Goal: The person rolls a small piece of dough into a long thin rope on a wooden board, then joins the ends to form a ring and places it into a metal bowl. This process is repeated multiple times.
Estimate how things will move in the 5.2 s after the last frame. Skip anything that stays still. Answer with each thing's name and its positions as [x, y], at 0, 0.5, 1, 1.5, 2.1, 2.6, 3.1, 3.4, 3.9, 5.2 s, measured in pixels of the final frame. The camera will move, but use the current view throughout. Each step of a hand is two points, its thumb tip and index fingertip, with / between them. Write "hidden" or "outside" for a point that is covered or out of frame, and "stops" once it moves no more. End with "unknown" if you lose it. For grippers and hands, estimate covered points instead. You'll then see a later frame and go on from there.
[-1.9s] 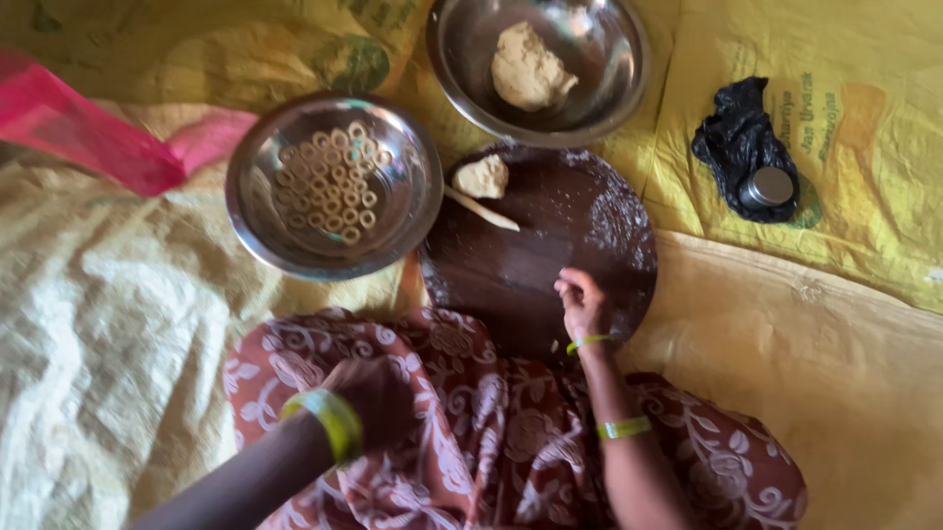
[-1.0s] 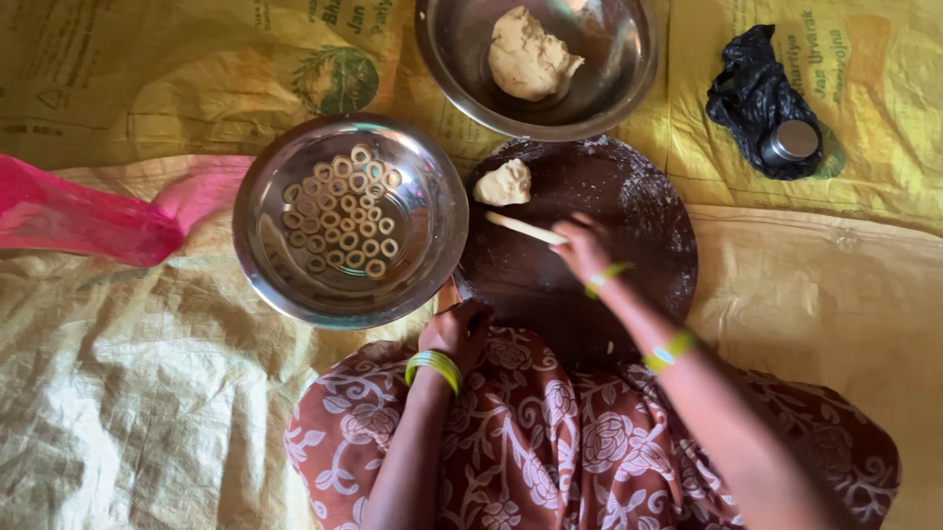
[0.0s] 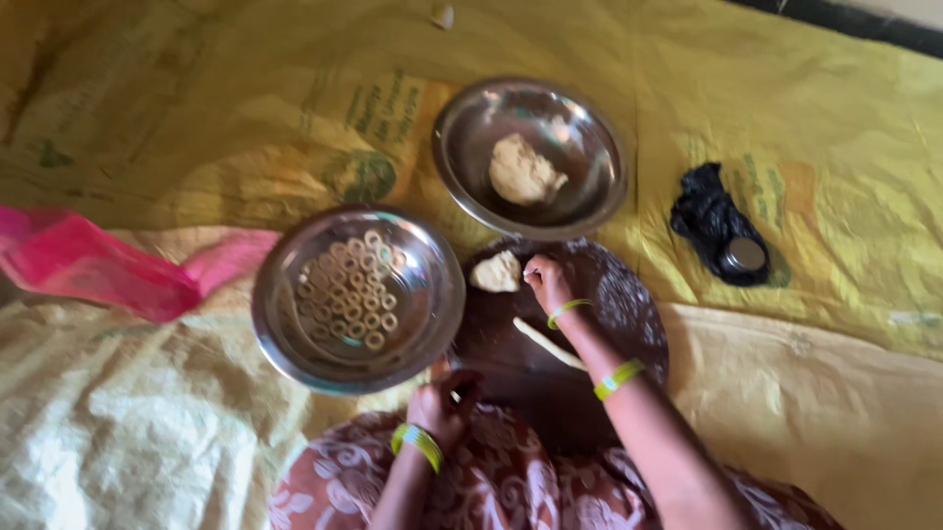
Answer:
thin dough rope: [548, 344] [548, 344] [548, 344] [591, 354] [615, 323] [613, 299] [571, 327] [578, 287] [554, 300] [549, 346]
left hand: [477, 389]/[479, 378] [479, 383]/[482, 365] [483, 385]/[486, 365] [516, 428]/[492, 413] [481, 426]/[499, 415] [496, 405]/[475, 392] [499, 386]/[484, 359] [501, 386]/[472, 347] [496, 391]/[464, 335] [491, 390]/[467, 337]
right hand: [530, 277]/[531, 275] [519, 304]/[514, 273] [580, 303]/[577, 290] [579, 346]/[578, 331] [552, 366]/[586, 320] [563, 317]/[604, 283] [541, 372]/[565, 323] [562, 277]/[595, 246] [542, 317]/[572, 279] [580, 317]/[576, 300]

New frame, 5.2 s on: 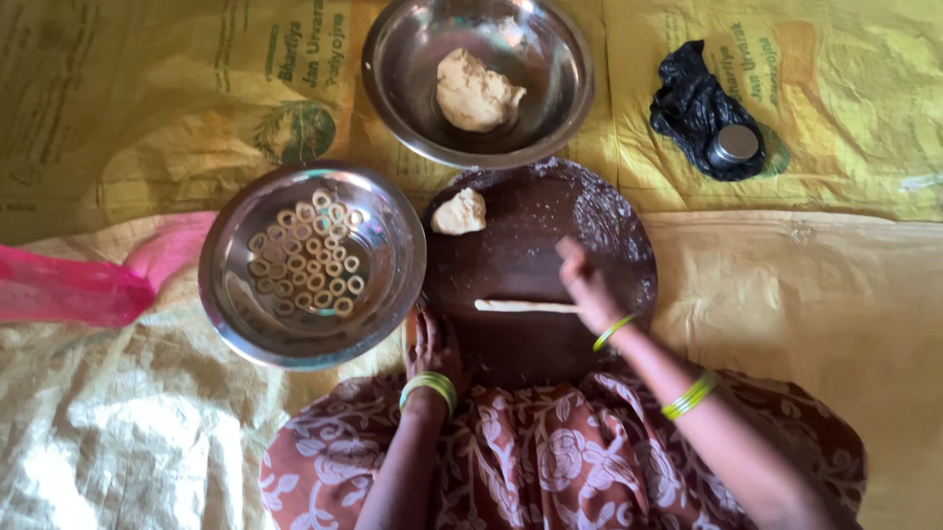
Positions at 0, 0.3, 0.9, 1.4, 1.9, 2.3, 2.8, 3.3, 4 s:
thin dough rope: [533, 306] [535, 304] [542, 290] [537, 309] [535, 246] [533, 277] [519, 332] [529, 343] [559, 287]
left hand: [477, 364]/[442, 313] [472, 360]/[447, 315] [467, 348]/[445, 312] [465, 344]/[442, 310] [459, 349]/[441, 313] [464, 352]/[445, 315] [488, 333]/[475, 296] [510, 335]/[482, 291] [490, 342]/[439, 297]
right hand: [562, 271]/[557, 250] [585, 312]/[586, 297] [562, 253]/[581, 227] [543, 284]/[561, 240] [547, 198]/[566, 168] [548, 327]/[560, 272] [570, 323]/[568, 311] [591, 325]/[582, 321] [538, 325]/[557, 270]

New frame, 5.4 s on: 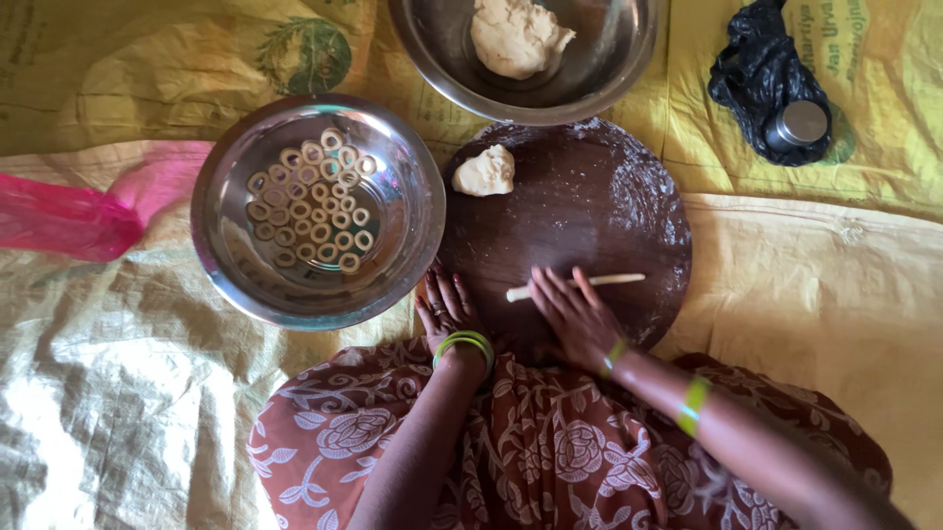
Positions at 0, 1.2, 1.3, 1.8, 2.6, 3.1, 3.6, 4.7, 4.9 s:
thin dough rope: [576, 284] [573, 295] [575, 296] [567, 281] [575, 306] [570, 280] [558, 263] [562, 283] [552, 263]
left hand: [515, 334]/[450, 273] [470, 318]/[454, 273] [470, 317]/[454, 273] [476, 317]/[453, 272] [485, 314]/[457, 271] [484, 316]/[455, 271] [495, 338]/[467, 288] [537, 414]/[535, 398] [534, 415]/[534, 399]
right hand: [544, 326]/[534, 274] [535, 350]/[516, 302] [539, 350]/[516, 310] [525, 344]/[505, 293] [544, 347]/[502, 331] [516, 321]/[488, 289] [501, 284]/[488, 234] [497, 327]/[475, 278] [487, 309]/[469, 257]

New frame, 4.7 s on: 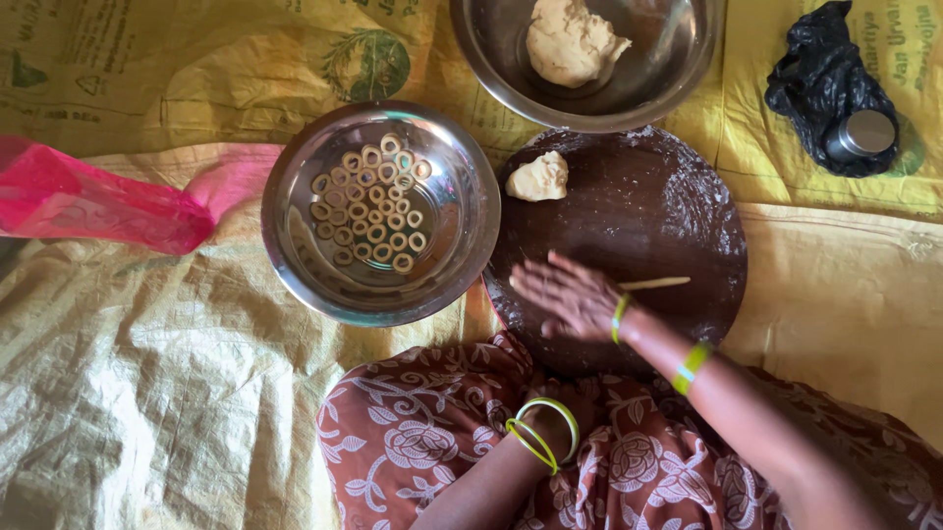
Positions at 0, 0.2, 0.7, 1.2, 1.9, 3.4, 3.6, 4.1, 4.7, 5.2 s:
thin dough rope: [607, 287] [596, 267] [598, 262] [609, 290] [615, 269] [630, 260] [638, 223] [624, 302] [625, 300] [621, 287]
left hand: [580, 420]/[578, 403] [578, 421]/[577, 404] [587, 418]/[584, 400] [587, 413]/[583, 401] [589, 407]/[580, 401] [575, 395]/[573, 395] [575, 395]/[572, 394] [576, 393]/[572, 387] [576, 383]/[568, 376] [581, 386]/[573, 384]
right hand: [540, 330]/[518, 281] [531, 312]/[512, 261] [527, 292]/[516, 241] [530, 324]/[516, 276] [678, 279]/[683, 268] [573, 252]/[600, 199] [592, 168]/[632, 125] [566, 345]/[574, 285] [591, 337]/[579, 293] [569, 339]/[564, 279]

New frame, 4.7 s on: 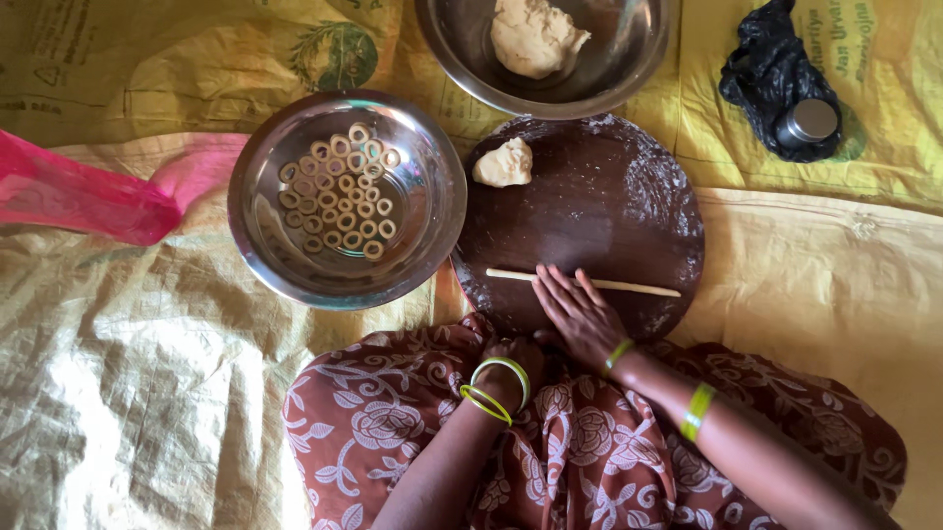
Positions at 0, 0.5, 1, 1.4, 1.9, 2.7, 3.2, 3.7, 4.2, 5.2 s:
thin dough rope: [584, 281] [579, 268] [583, 251] [585, 287] [585, 281] [586, 260] [583, 230] [588, 237] [588, 252] [582, 256]
left hand: [540, 364]/[532, 359] [544, 367]/[537, 366] [492, 334]/[482, 323] [499, 324]/[465, 291] [496, 328]/[467, 293] [499, 329]/[466, 294] [584, 384]/[564, 379] [584, 386]/[572, 362] [589, 386]/[571, 375] [588, 388]/[570, 376]
right hand: [553, 319]/[540, 276] [531, 320]/[525, 262] [516, 275]/[516, 218] [521, 307]/[495, 267] [519, 294]/[492, 260] [509, 276]/[497, 225] [597, 241]/[605, 183] [507, 274]/[505, 219] [509, 269]/[501, 215] [512, 302]/[483, 252]

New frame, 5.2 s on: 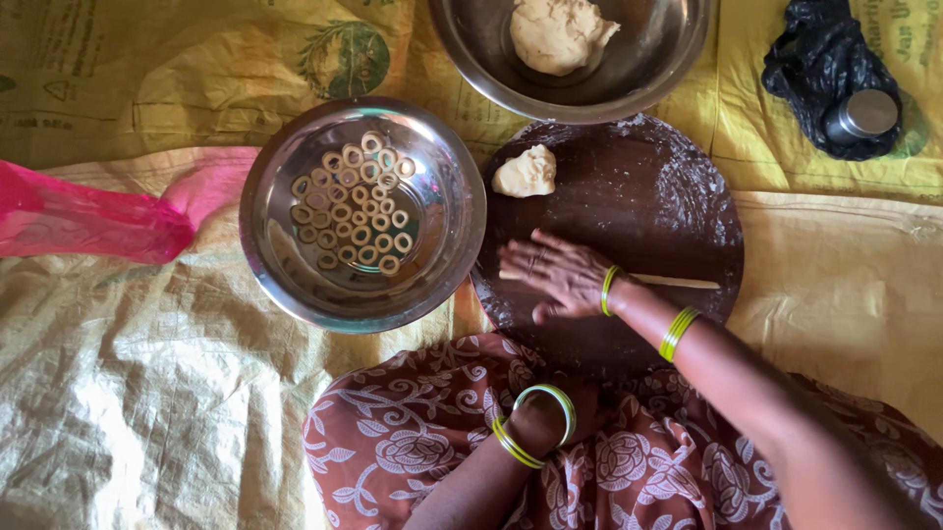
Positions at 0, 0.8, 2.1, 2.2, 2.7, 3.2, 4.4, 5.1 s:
thin dough rope: [610, 277] [610, 294] [608, 269] [609, 277] [616, 265] [613, 257] [614, 285] [623, 233]
left hand: [614, 415]/[595, 399] [614, 415]/[593, 398] [593, 390]/[573, 378] [593, 391]/[575, 378] [594, 393]/[580, 368] [574, 376]/[558, 351] [570, 381]/[559, 373] [575, 378]/[562, 375]
right hand: [534, 324]/[505, 272] [535, 337]/[495, 282] [541, 293]/[554, 229] [547, 309]/[553, 251] [575, 260]/[589, 203] [603, 262]/[621, 205] [537, 326]/[549, 263] [617, 245]/[646, 192]

